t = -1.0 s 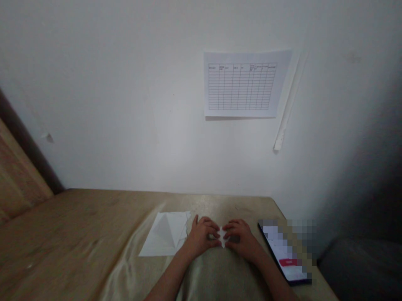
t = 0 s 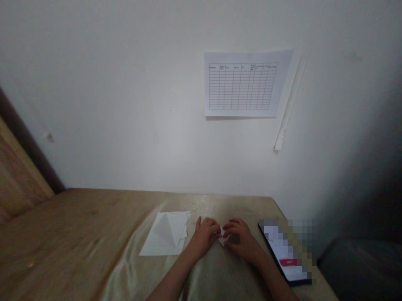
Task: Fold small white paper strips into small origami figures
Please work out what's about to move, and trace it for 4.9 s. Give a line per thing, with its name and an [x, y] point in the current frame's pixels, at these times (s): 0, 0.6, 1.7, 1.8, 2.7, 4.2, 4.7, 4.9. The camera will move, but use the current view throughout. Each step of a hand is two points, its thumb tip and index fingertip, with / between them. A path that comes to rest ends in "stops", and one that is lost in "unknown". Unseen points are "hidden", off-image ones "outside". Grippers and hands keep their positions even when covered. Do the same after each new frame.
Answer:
right hand: [226, 244]/[223, 239] [229, 240]/[223, 231] [228, 233]/[223, 225] [228, 232]/[223, 224] [230, 234]/[223, 223] [231, 236]/[222, 225] [233, 240]/[225, 224] [233, 239]/[225, 225]

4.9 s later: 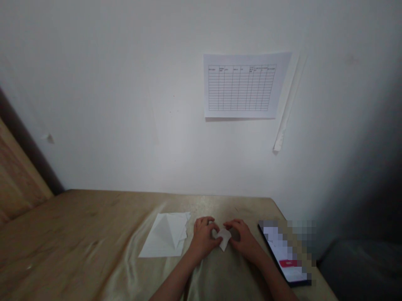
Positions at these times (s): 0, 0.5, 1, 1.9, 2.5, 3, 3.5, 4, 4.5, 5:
left hand: [220, 241]/[220, 232] [220, 243]/[219, 232] [225, 251]/[219, 231] [224, 254]/[219, 231] [223, 255]/[219, 232] [224, 255]/[219, 231] [222, 236]/[220, 229] [220, 230]/[223, 227] [220, 226]/[221, 226] [222, 234]/[221, 232]
right hand: [232, 241]/[225, 226] [230, 239]/[224, 226] [230, 239]/[224, 226] [229, 235]/[225, 234] [228, 235]/[225, 235] [227, 234]/[227, 235] [225, 234]/[224, 236] stops

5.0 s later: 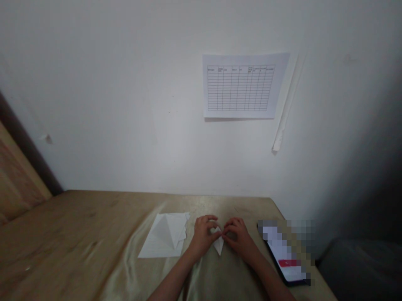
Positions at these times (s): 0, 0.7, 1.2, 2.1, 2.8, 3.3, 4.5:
left hand: [221, 234]/[221, 232] [220, 227]/[220, 228] [219, 229]/[218, 225] [218, 226]/[219, 226] [215, 227]/[217, 226] [216, 236]/[217, 234] [219, 238]/[218, 235]
right hand: [223, 236]/[222, 237] [224, 237]/[223, 238] [225, 237]/[223, 237] [224, 239]/[222, 240] [232, 230]/[228, 232] [231, 233]/[227, 235] [229, 235]/[226, 236]

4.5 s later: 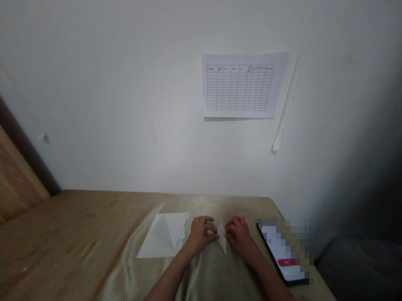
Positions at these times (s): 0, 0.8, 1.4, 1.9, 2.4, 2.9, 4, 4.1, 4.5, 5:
left hand: [219, 238]/[218, 235] [218, 238]/[217, 235] [218, 241]/[217, 234] [220, 252]/[216, 235] [219, 248]/[216, 236] [215, 236]/[216, 237] [220, 241]/[225, 230] stops

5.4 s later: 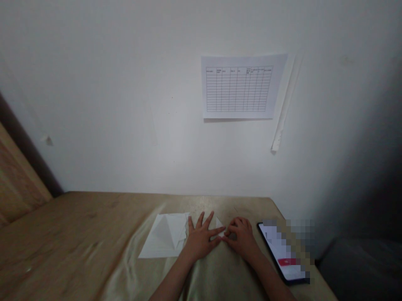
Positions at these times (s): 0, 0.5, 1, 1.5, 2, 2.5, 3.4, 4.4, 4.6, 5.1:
left hand: [222, 239]/[224, 227] [221, 235]/[223, 225] [219, 232]/[222, 222] [218, 227]/[219, 216] [216, 230]/[215, 215] [220, 238]/[223, 225] [221, 235]/[221, 224] [215, 225]/[214, 215] [215, 224]/[214, 215] [220, 236]/[224, 223]

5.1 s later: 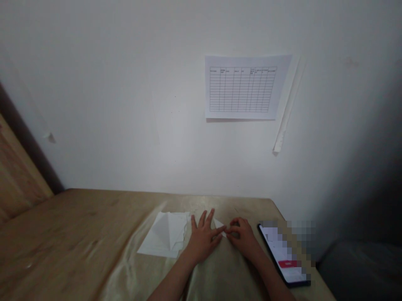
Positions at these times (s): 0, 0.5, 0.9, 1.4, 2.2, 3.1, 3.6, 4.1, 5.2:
left hand: [220, 236]/[225, 224] [221, 233]/[223, 223] [219, 229]/[220, 220] [217, 226]/[218, 216] [215, 228]/[217, 215] [211, 224]/[212, 224] [213, 224]/[214, 218] [215, 229]/[215, 227] [218, 237]/[222, 233]
right hand: [229, 235]/[226, 233] [228, 235]/[225, 233] [228, 235]/[226, 234] [229, 235]/[226, 234] [229, 236]/[225, 233] [229, 235]/[227, 234] [235, 229]/[234, 230] [229, 236]/[225, 237] [227, 238]/[221, 234]

